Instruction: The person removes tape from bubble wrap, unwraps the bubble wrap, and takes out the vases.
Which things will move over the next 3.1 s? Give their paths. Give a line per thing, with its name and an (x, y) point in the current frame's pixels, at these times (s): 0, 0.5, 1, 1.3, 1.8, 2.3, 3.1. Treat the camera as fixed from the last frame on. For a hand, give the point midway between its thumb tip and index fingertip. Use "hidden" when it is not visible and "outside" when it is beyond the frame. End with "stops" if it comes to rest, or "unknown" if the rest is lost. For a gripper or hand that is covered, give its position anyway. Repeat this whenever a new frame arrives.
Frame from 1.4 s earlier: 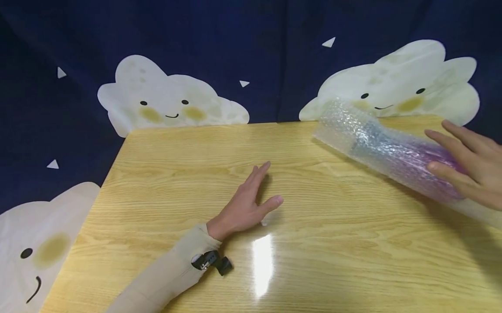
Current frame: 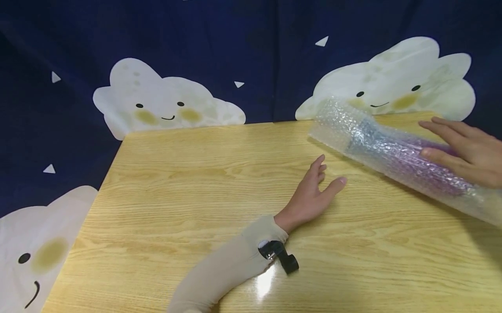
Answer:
left hand: (336, 164) (343, 163) (352, 162) (362, 165) (369, 165) (370, 159) (368, 153)
right hand: (423, 136) (422, 136) (421, 135) (416, 134) (415, 132) (413, 134) (407, 141)

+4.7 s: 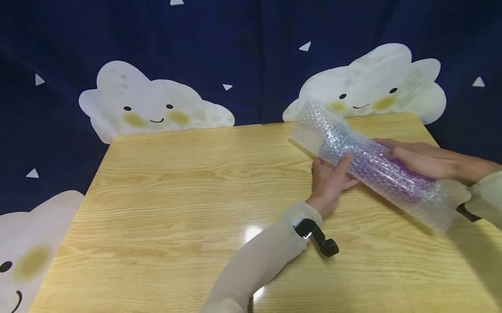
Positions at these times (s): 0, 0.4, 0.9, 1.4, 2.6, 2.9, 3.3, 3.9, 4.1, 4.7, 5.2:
purple and blue vase in bubble wrap: (366, 161) (357, 163) (345, 168) (334, 177) (298, 195) (289, 196) (284, 197) (281, 198) stops
left hand: (341, 153) (332, 156) (326, 159) (315, 166) (284, 181) (277, 184) (272, 186) stops
right hand: (379, 144) (370, 149) (360, 159) (350, 169) (315, 196) (308, 199) (300, 201) (294, 199) stops

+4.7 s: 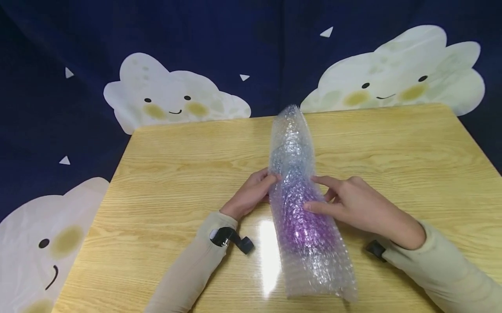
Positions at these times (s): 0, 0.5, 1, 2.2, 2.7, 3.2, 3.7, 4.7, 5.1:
left hand: (284, 178) (285, 177) (284, 175) (287, 164) (310, 185) (311, 183) (308, 184) (308, 187) (308, 188)

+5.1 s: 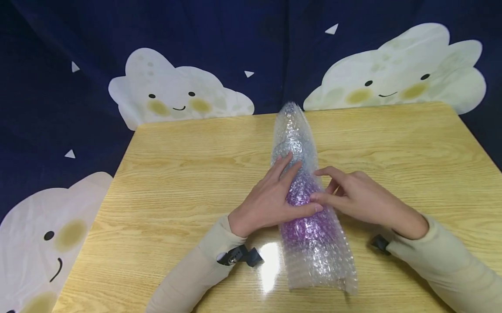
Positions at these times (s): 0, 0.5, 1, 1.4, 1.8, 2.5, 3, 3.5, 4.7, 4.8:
right hand: (315, 186) (316, 184) (319, 184) (323, 193) (328, 212) (326, 220) (327, 217) (328, 218) (332, 217) (332, 215)

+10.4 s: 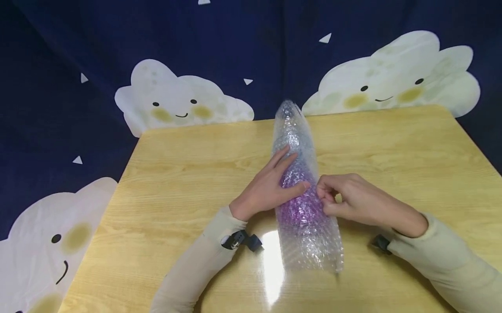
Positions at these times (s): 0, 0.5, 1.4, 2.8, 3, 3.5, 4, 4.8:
right hand: (329, 203) (326, 196) (316, 197) stops

